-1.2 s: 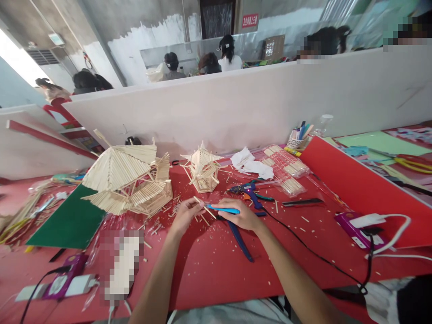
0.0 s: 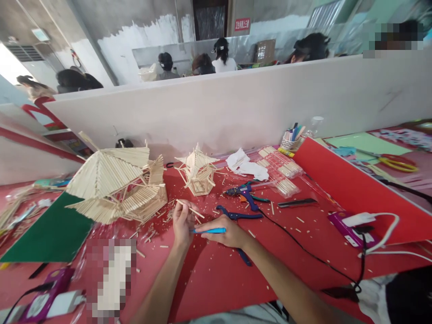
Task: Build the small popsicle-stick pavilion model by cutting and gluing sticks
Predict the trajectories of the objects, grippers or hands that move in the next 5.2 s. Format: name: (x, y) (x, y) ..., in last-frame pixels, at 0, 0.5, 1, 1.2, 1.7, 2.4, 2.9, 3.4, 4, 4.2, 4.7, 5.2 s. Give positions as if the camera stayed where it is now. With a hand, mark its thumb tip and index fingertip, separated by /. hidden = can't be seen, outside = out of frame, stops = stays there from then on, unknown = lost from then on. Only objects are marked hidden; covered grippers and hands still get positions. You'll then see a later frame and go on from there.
light blue pen: (211, 231) (214, 223) (200, 221) stops
dark blue cutting pliers: (234, 219) (234, 219) (234, 219) (228, 227) (196, 212) (204, 191) (206, 197) (207, 200) (207, 205) (207, 206) (208, 208) (209, 210)
thin wooden stick: (190, 209) (182, 202) (186, 201) (190, 202) (182, 199) (189, 201) stops
left hand: (187, 204)/(188, 208) (178, 198)/(178, 201) (183, 198)/(183, 201) (188, 200)/(189, 203) (177, 198)/(178, 201) (188, 200)/(188, 204) stops
right hand: (203, 239)/(195, 235) (204, 225)/(198, 225) (219, 234)/(222, 209) (230, 230)/(230, 214) (212, 215)/(204, 212) (213, 213)/(204, 207) (212, 214)/(203, 206) (213, 214)/(204, 206) (212, 213)/(204, 204) (212, 213)/(204, 204) (212, 214)/(204, 206) (213, 213)/(205, 210)

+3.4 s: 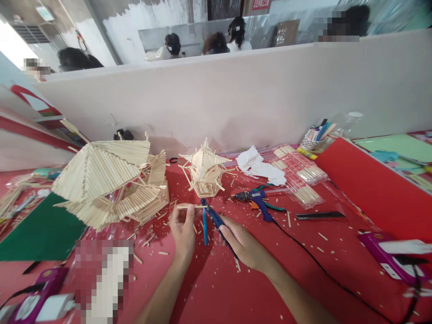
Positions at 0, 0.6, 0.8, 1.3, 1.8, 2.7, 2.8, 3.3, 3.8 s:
dark blue cutting pliers: (218, 221) (217, 223) (217, 223) (216, 222) (217, 223) (220, 224) (226, 222) (230, 229) (233, 228)
thin wooden stick: (192, 207) (191, 207) (192, 207) (192, 206) (193, 207) (190, 207) (190, 207) (204, 200) (207, 189)
left hand: (191, 206)/(192, 210) (191, 206)/(191, 209) (191, 206)/(191, 209) (191, 206)/(192, 209) (194, 207)/(194, 210) (191, 206)/(192, 210) (191, 206)/(191, 210) (206, 200)/(204, 203) (206, 186)/(205, 190)
right hand: (220, 225)/(209, 213) (220, 224)/(209, 211) (220, 224)/(210, 211) (220, 225)/(210, 212) (221, 224)/(211, 216) (221, 220)/(220, 227) (226, 226)/(226, 221) (227, 229)/(230, 216) (229, 189)/(225, 185)

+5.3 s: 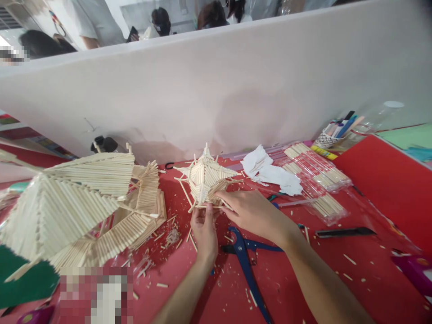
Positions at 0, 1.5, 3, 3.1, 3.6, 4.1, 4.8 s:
thin wooden stick: (211, 207) (230, 197) (230, 187) stops
small stick pavilion model: (206, 178) (204, 179) (203, 185) stops
left hand: (210, 205)/(210, 206) (198, 205)/(194, 207) (185, 206)/(181, 210) (185, 206)/(180, 211) (185, 206)/(180, 209) (183, 204)/(181, 205) (181, 203)/(180, 206)
right hand: (226, 208)/(214, 198) (240, 199)/(243, 206) (222, 194)/(233, 199) stops

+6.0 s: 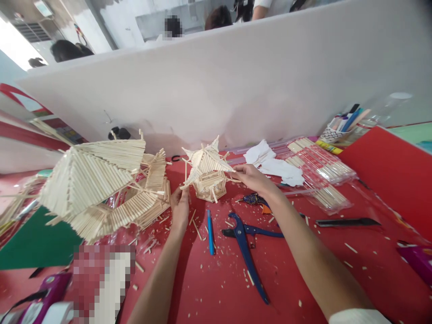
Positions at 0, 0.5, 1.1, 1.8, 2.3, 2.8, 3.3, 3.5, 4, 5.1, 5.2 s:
thin wooden stick: (233, 172) (234, 167) (248, 169) (232, 196) (210, 195) (211, 195) (211, 194) (212, 194) (213, 193) (218, 201) (220, 201)
left hand: (187, 187)/(187, 198) (203, 190)/(203, 187) (204, 191)/(205, 191) (205, 195)/(205, 194) (196, 193)/(198, 198) (205, 199)/(199, 208) (212, 195)/(215, 206) (213, 194)/(217, 201) (211, 193)/(215, 207) (218, 198)/(219, 203) (221, 199)/(221, 204)
right hand: (225, 174)/(231, 180) (230, 168)/(228, 172) (260, 172)/(251, 167) (242, 192)/(239, 197) (222, 192)/(221, 200) (219, 191)/(218, 198) (218, 190)/(218, 197) (216, 191)/(215, 196) (238, 193)/(229, 191) (242, 194)/(232, 191) (248, 198)/(239, 194)

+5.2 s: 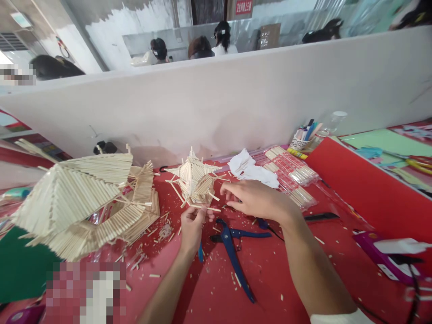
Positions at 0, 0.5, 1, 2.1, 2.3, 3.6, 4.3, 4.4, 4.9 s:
dark blue cutting pliers: (227, 239) (227, 239) (227, 239) (215, 233) stops
thin wooden stick: (207, 208) (204, 223) (200, 232) (192, 222) stops
left hand: (207, 206)/(208, 211) (207, 221)/(209, 223) (207, 233)/(208, 240) (194, 223)/(196, 231) (193, 223)/(194, 232) (193, 222)/(198, 228) stops
right hand: (231, 203)/(223, 201) (220, 223)/(216, 229) (210, 229)/(206, 231) (216, 240)/(212, 243) (215, 239)/(211, 243) (217, 238)/(208, 232) (218, 238)/(208, 228) (219, 237)/(209, 227) (217, 237)/(210, 231)

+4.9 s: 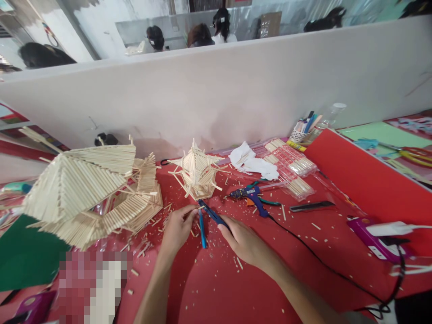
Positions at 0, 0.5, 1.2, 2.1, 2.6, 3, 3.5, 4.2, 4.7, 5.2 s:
dark blue cutting pliers: (218, 220) (218, 219) (229, 226) stops
thin wooden stick: (196, 210) (198, 211) (199, 211) (199, 195) (203, 190) stops
left hand: (198, 210)/(201, 215) (200, 211)/(202, 218) (204, 209)/(199, 214) (203, 195)/(205, 194) (203, 189)/(206, 191) (204, 188)/(207, 191) (203, 188)/(207, 190) (202, 187)/(205, 189) (195, 188)/(202, 189) (197, 189)/(201, 189)
right hand: (220, 224)/(213, 219) (222, 223)/(218, 226) (230, 231)/(236, 218) (208, 194)/(208, 197) (213, 190)/(209, 186) (217, 191)/(211, 185) (216, 188)/(212, 186) (216, 188)/(212, 187) (216, 189)/(215, 191) (215, 188)/(215, 190)

